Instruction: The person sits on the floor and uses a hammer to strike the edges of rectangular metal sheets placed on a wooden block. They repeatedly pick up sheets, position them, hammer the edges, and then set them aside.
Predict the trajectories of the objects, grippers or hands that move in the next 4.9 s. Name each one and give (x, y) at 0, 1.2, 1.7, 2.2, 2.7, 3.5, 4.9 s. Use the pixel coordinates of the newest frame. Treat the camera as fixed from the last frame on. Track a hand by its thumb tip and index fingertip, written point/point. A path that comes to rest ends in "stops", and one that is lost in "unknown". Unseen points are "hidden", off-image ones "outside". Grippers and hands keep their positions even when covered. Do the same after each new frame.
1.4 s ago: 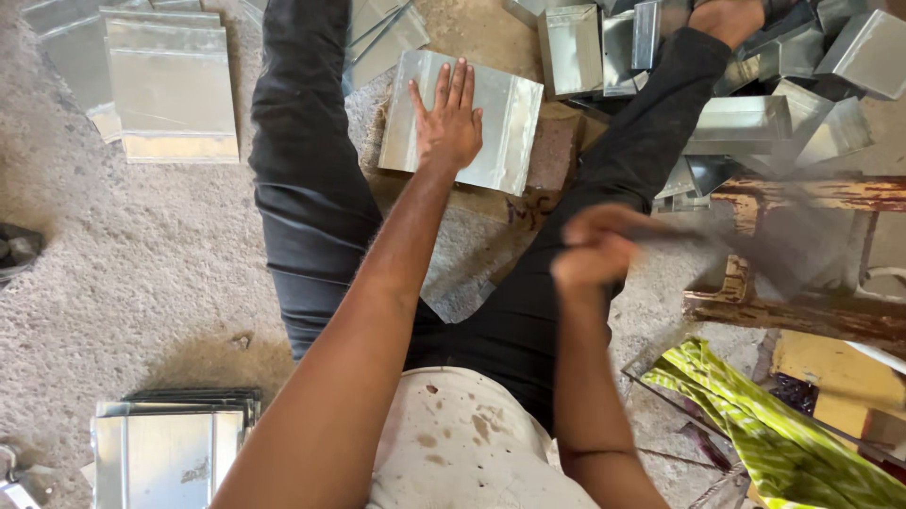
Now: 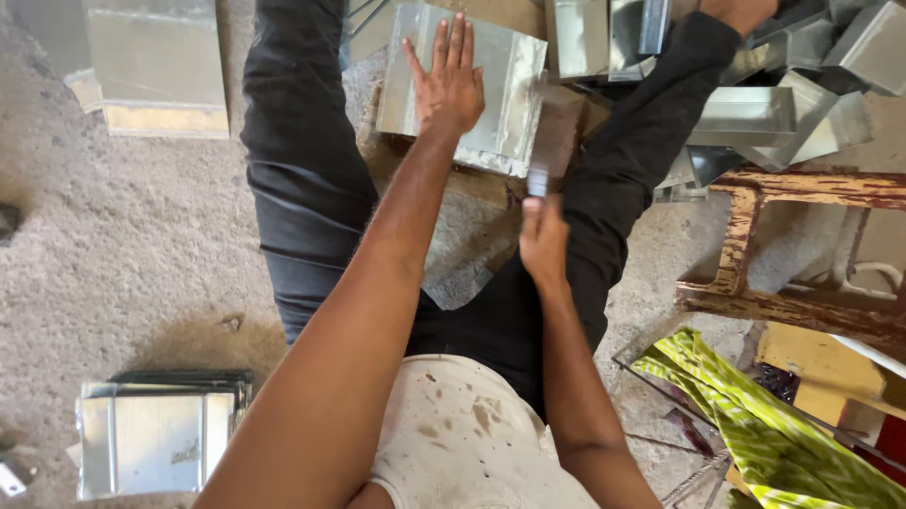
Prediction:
claw hammer: (545, 148) (611, 211) (796, 376) (679, 194) (555, 167) (647, 172) (545, 131)
left hand: (479, 69)/(468, 24) (481, 77)/(468, 33) (484, 76)/(471, 31) (484, 72)/(472, 27) (481, 73)/(467, 28) (479, 79)/(467, 34) (476, 91)/(471, 43)
right hand: (554, 198)/(551, 201) (548, 256)/(549, 264) (668, 342)/(660, 305) (624, 297)/(609, 271) (539, 205)/(529, 209) (617, 220)/(594, 229) (551, 155)/(571, 141)

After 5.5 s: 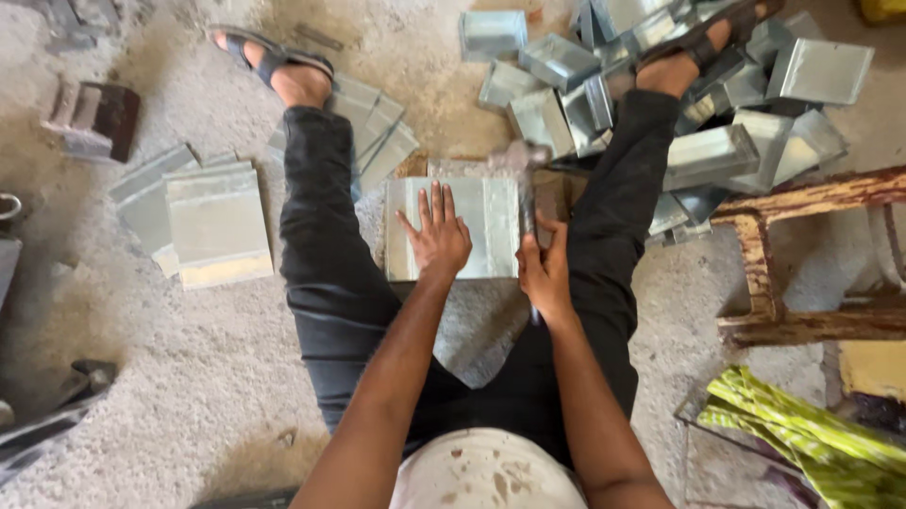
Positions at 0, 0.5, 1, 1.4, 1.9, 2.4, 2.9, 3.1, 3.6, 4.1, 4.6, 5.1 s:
claw hammer: (527, 205) (524, 214) (553, 249) (552, 241) (562, 238) (563, 233) (571, 242) (566, 241) (566, 239) (557, 231) (766, 274) (545, 195)
creased metal sheet: (453, 228) (450, 230) (442, 210) (449, 198) (436, 222) (439, 206) (463, 215) (456, 224) (450, 203) (451, 223) (461, 219) (464, 224)
left hand: (459, 222)/(443, 188) (457, 223)/(442, 190) (455, 191)/(434, 162) (432, 162)/(395, 164) (400, 249)/(391, 253) (443, 263)/(429, 270) (439, 225)/(406, 208) (413, 218)/(358, 203) (426, 202)/(372, 172) (435, 217)/(380, 186) (437, 217)/(390, 211) (433, 207)/(389, 205)
right hand: (525, 242)/(534, 224) (520, 243)/(531, 227) (539, 264)/(554, 259) (537, 258)/(556, 249) (544, 257)/(567, 248) (541, 252)/(564, 241) (558, 260)/(563, 252) (556, 254)/(546, 253) (555, 249)/(541, 254) (539, 247)/(544, 265) (679, 303)/(652, 262) (563, 234)/(557, 257)

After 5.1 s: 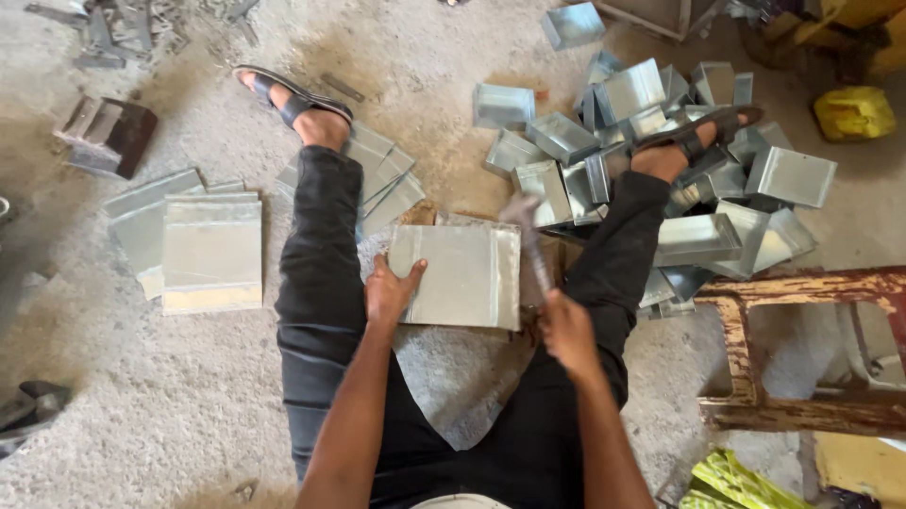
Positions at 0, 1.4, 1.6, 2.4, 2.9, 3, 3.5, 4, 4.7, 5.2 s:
claw hammer: (535, 254) (562, 233) (785, 363) (700, 325) (742, 301) (742, 349) (732, 298) (594, 232) (620, 249) (545, 276)
creased metal sheet: (453, 276) (442, 250) (442, 253) (434, 248) (439, 249) (440, 250) (440, 244) (436, 236) stops
left hand: (425, 257)/(382, 251) (412, 240)/(374, 240) (410, 239)/(375, 242) (417, 245)/(367, 243) (419, 242)/(374, 244) (418, 242)/(374, 244) (418, 238)/(375, 240) (415, 233)/(368, 229) (410, 229)/(363, 229) (408, 226)/(358, 224)
right hand: (551, 293)/(544, 314) (583, 302)/(568, 324) (739, 378)/(675, 337) (608, 338)/(591, 322) (687, 337)/(644, 326) (657, 354)/(623, 333) (676, 351)/(639, 341) (586, 312)/(573, 327) (612, 329)/(596, 338) (555, 340)/(547, 353)

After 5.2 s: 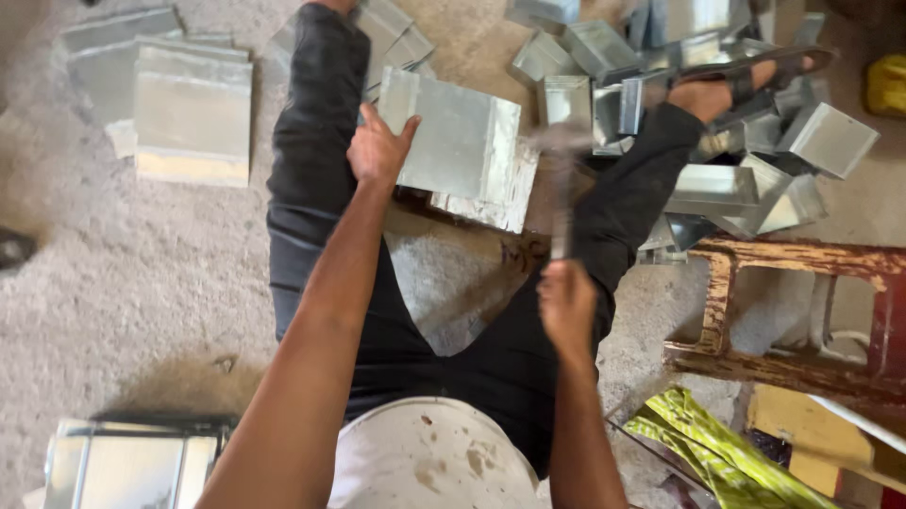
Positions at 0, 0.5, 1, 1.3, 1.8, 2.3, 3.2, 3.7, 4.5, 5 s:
claw hammer: (562, 198) (508, 228) (552, 242) (550, 216) (630, 194) (648, 192) (627, 168) (635, 158) (559, 157) (533, 174)
creased metal sheet: (446, 134) (444, 132) (442, 134) (443, 138) (453, 144) (451, 152) (452, 171) (455, 171) (454, 163) (443, 148)
left hand: (417, 114)/(359, 103) (418, 117)/(365, 110) (414, 119)/(363, 117) (415, 122)/(364, 119) (424, 129)/(373, 122) (423, 135)/(374, 126) (426, 147)/(373, 133) (427, 153)/(379, 146) (424, 152)/(374, 142) (415, 135)/(368, 133)
right hand: (558, 267)/(547, 278) (512, 275)/(511, 284) (528, 286)/(531, 286) (542, 287)/(531, 299) (584, 266)/(563, 270) (592, 258)/(568, 258) (590, 247)/(568, 258) (590, 232)/(565, 245) (544, 223)/(533, 233) (530, 216)/(533, 212)

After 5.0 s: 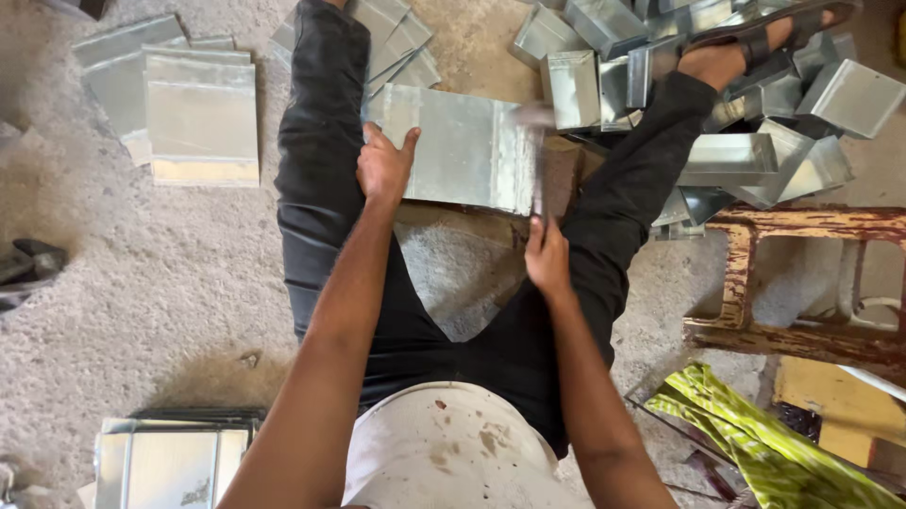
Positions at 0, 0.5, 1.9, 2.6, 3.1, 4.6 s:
claw hammer: (538, 170) (533, 192) (551, 192) (544, 203) (512, 214) (512, 214)
creased metal sheet: (449, 146) (457, 130) (202, 110) (202, 110) (158, 135) (207, 127)
left hand: (420, 133)/(374, 132) (409, 127)/(376, 123) (279, 271)/(247, 273) (295, 228)/(242, 213) (247, 172)/(174, 153) (227, 171)/(213, 175)
right hand: (536, 212)/(539, 207) (536, 242)/(533, 264) (530, 248)/(536, 256) (521, 249)/(549, 242) (218, 225)/(221, 189) (218, 169)/(251, 140)

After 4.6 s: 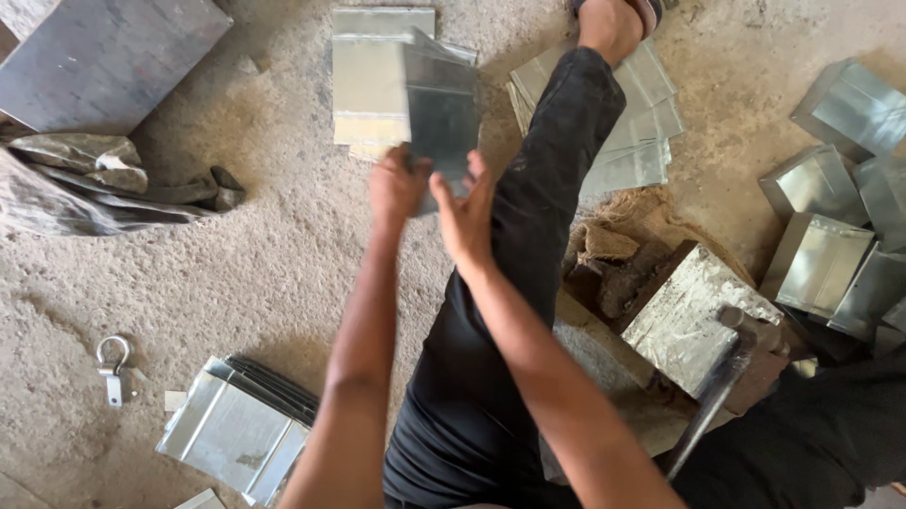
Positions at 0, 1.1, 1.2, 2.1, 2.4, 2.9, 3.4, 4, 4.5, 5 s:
creased metal sheet: (442, 127) (464, 172) (465, 167) (465, 160) (465, 161) (462, 149) (474, 147) (479, 144) (484, 150) (472, 144)
creased metal sheet: (374, 96) (374, 96) (374, 96) (378, 86) (386, 84) (415, 143) (469, 147) (488, 135) (491, 145) (482, 142)
creased metal sheet: (382, 28) (382, 28) (382, 28) (382, 28) (382, 28) (382, 28) (382, 28) (418, 88) (452, 146) (473, 141)
left hand: (427, 161)/(412, 158) (427, 239)/(433, 244) (435, 234)/(440, 238) (368, 117)/(308, 92) (358, 100)/(325, 90) (380, 178)/(372, 162) (443, 175)/(449, 169) (384, 94)/(355, 84) (415, 162)/(410, 161) (467, 192)/(441, 160)
right hand: (434, 178)/(473, 153) (468, 117)/(518, 57) (469, 114)/(498, 56) (461, 167)/(473, 161) (466, 166)/(475, 162) (464, 154)/(475, 154) (457, 151)/(473, 154) (470, 149)/(480, 150) (478, 154)/(487, 156) (477, 114)/(493, 106)

